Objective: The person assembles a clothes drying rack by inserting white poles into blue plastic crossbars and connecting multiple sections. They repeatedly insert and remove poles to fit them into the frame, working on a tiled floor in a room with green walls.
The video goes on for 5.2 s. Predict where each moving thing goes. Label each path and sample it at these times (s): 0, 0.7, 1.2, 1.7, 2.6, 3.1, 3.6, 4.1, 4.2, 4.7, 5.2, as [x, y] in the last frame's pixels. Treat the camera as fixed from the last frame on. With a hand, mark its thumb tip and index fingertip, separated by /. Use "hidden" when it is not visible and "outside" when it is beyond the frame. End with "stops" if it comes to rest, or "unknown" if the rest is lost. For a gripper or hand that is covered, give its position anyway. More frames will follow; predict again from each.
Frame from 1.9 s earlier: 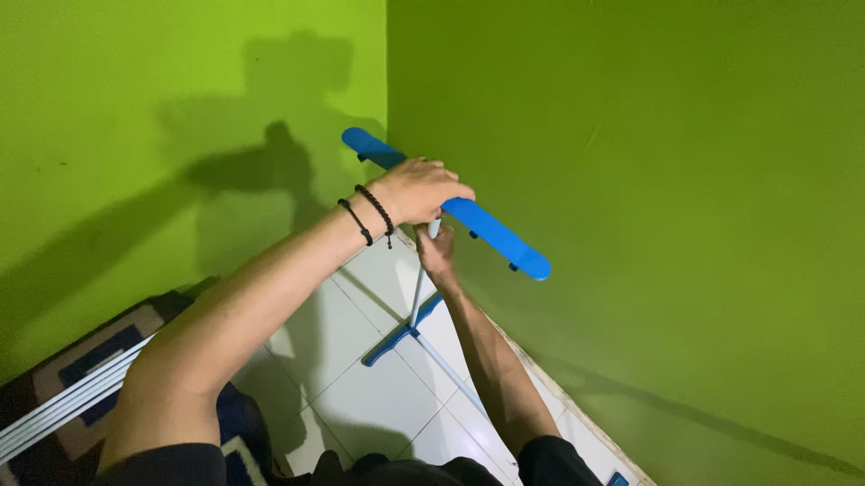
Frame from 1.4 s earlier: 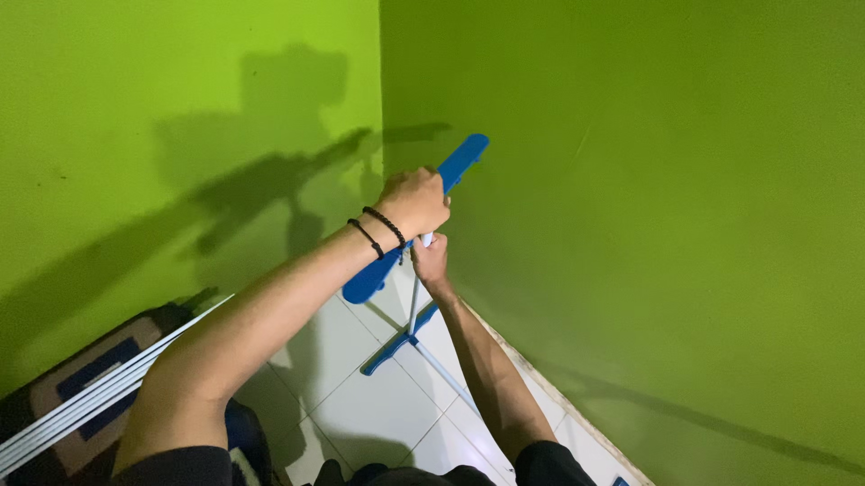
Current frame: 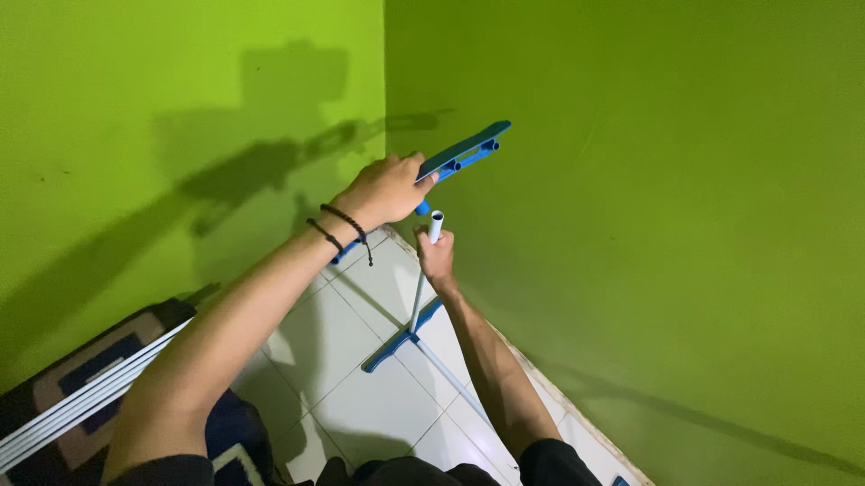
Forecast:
blue plastic top crossbar: [420, 186] [387, 247] [356, 272] [355, 299] [373, 320] [349, 351] [273, 402] [183, 439] [159, 457] [163, 468] [163, 473]
left hand: [436, 176]/[416, 178] [378, 219]/[403, 236] [336, 256]/[367, 257] [339, 284]/[366, 273] [370, 315]/[382, 295] [341, 351]/[346, 328] [246, 400]/[265, 392] outside/[152, 481] outside outside/[176, 485] outside/[171, 473]
right hand: [420, 230]/[421, 245] [435, 231]/[433, 240] [439, 246]/[450, 235] [465, 280]/[515, 262] [389, 337]/[392, 313] [372, 383]/[378, 341] [307, 411]/[308, 396] [216, 460]/[221, 446] [193, 476]/[199, 460] outside/[196, 467] outside/[198, 470]

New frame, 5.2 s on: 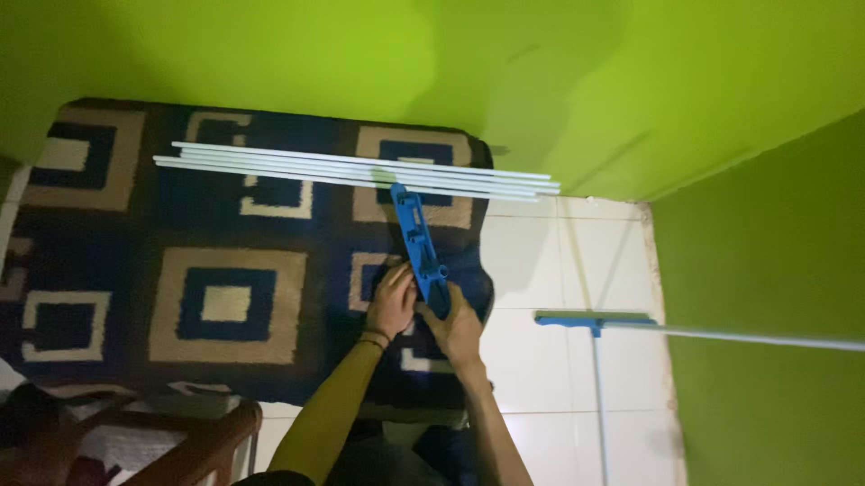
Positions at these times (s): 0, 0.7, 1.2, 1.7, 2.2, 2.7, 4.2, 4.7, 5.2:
blue plastic top crossbar: [426, 265] [360, 296] [292, 242] [252, 154] [257, 112] [244, 117] hidden hidden hidden
left hand: [410, 284]/[414, 266] [350, 299]/[349, 284] [276, 245]/[276, 241] [217, 161]/[225, 156] [212, 108]/[222, 104] [212, 120]/[223, 96] outside outside outside
right hand: [418, 306]/[444, 284] [376, 350]/[384, 304] [326, 277]/[332, 244] [295, 175]/[294, 159] [297, 123]/[291, 113] [311, 142]/[305, 116] outside outside outside

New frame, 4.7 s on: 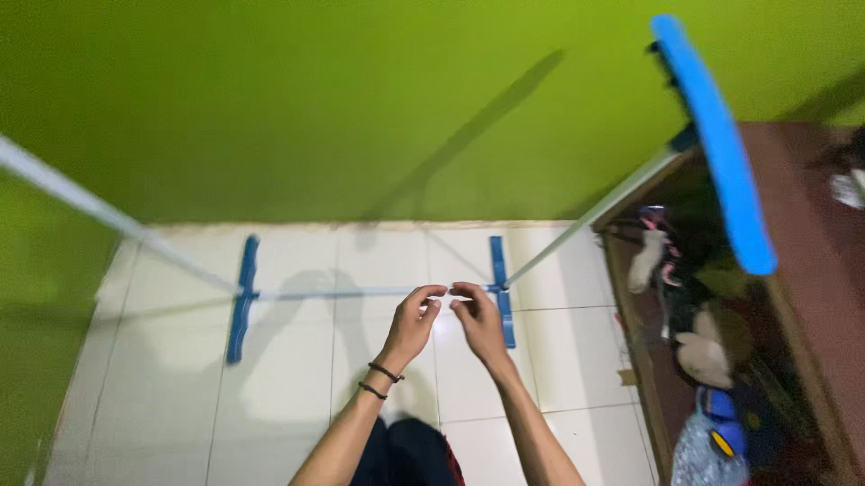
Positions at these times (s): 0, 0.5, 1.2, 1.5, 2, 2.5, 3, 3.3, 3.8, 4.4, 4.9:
blue plastic top crossbar: [716, 135] [716, 135] [614, 152] [607, 148] [565, 145] [564, 155] [570, 142] [569, 147] [563, 154] [589, 157] [562, 158]
left hand: [437, 304]/[443, 291] [506, 176]/[522, 160] [596, 187]/[622, 145] [606, 187]/[596, 140] [613, 161]/[558, 153] [557, 190]/[566, 147] [603, 165]/[550, 151] [597, 173]/[549, 160] [561, 191]/[562, 147] [624, 182]/[577, 164] [565, 193]/[557, 150]
right hand: [455, 304]/[456, 288] [568, 198]/[593, 183] [568, 184]/[549, 184] [557, 166]/[553, 183] [542, 156]/[547, 156] [526, 166]/[524, 175] [541, 162]/[537, 153] [543, 165]/[536, 158] [523, 175]/[521, 184] [571, 178]/[555, 170] [525, 174]/[521, 183]

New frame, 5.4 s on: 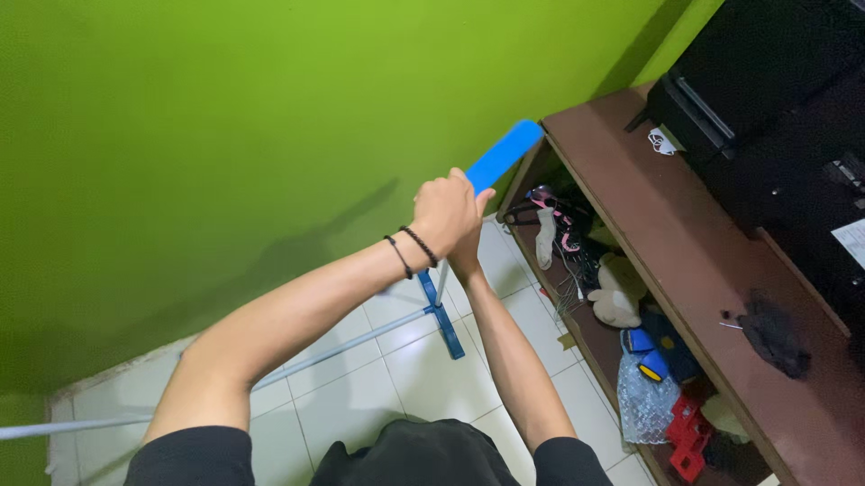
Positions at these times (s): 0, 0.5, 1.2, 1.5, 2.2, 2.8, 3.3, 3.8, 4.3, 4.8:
blue plastic top crossbar: [462, 188] [453, 204] [468, 187] [470, 195] [472, 186] [474, 196] [465, 203] [473, 188] stops
left hand: [496, 194]/[456, 192] [459, 230]/[451, 191] [503, 198]/[463, 191] [482, 217]/[469, 182] [508, 191]/[470, 182] [505, 202]/[478, 179] [504, 195]/[469, 193] [485, 209]/[473, 182] [509, 193]/[473, 183] [500, 198]/[470, 183]
right hand: [459, 201]/[450, 196] [434, 215]/[433, 221] [455, 203]/[449, 202] [448, 208]/[448, 221] [454, 197]/[455, 199] [470, 202]/[457, 207] [490, 205]/[460, 201] [451, 212]/[453, 221] [456, 199]/[458, 201] [453, 202]/[451, 205]

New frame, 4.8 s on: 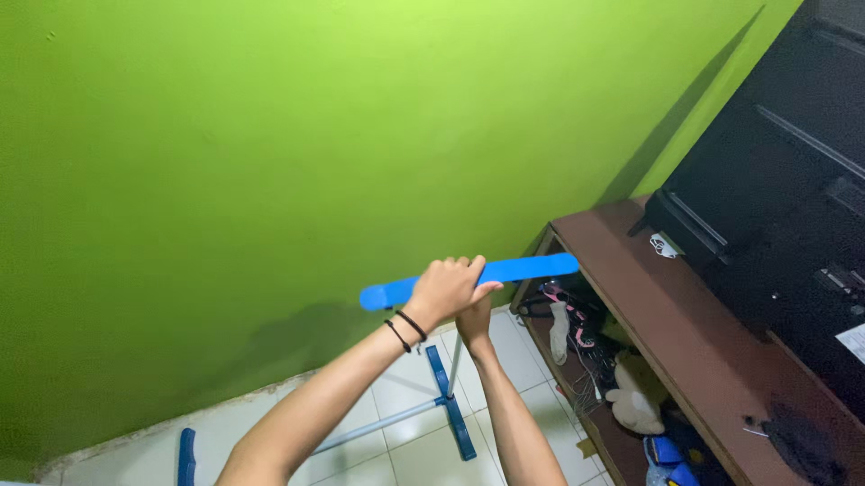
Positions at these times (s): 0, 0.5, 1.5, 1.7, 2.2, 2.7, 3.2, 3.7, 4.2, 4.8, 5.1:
left hand: [499, 287]/[471, 272] [496, 297]/[477, 276] [480, 310]/[476, 283] [484, 312]/[474, 283] [483, 308]/[472, 280] [487, 297]/[464, 278] [467, 290]/[463, 264] [467, 331]/[459, 307] [474, 305]/[472, 298] stops
right hand: [457, 287]/[456, 288] [460, 290]/[464, 288] [454, 297]/[453, 309] [450, 300]/[455, 303] [440, 323]/[455, 306] [478, 329]/[482, 319] [511, 286]/[525, 269] [497, 287]/[514, 261] [481, 278]/[489, 250] [476, 278]/[482, 252] [474, 279]/[478, 250]

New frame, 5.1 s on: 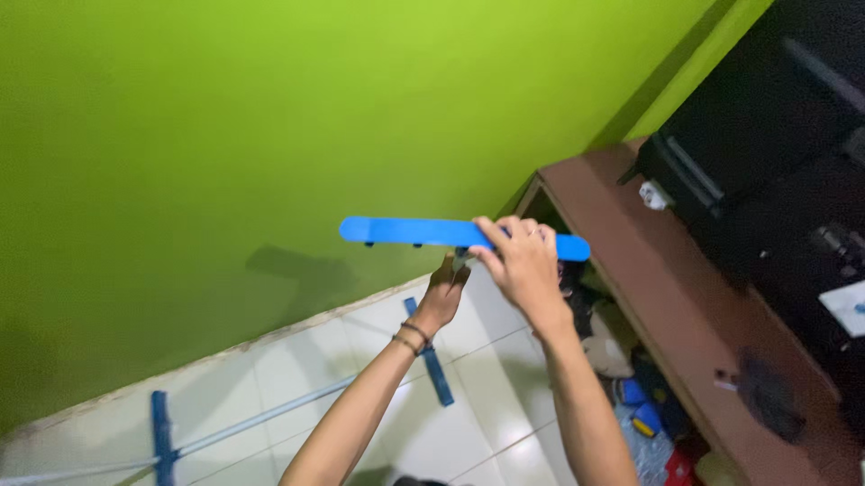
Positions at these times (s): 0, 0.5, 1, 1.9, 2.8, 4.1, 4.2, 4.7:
blue plastic top crossbar: [465, 235] [452, 229] [453, 228] [468, 213] [469, 220] [480, 213] [480, 213] [474, 210]
left hand: [467, 270]/[463, 259] [463, 269]/[461, 256] [467, 264]/[463, 247] [473, 238]/[465, 258] stops
right hand: [471, 250]/[478, 219] [459, 245]/[468, 215] [458, 242]/[463, 211] [477, 226]/[478, 199] [480, 231]/[480, 204] [468, 224]/[506, 217] [468, 225]/[505, 217] [469, 225]/[499, 210]

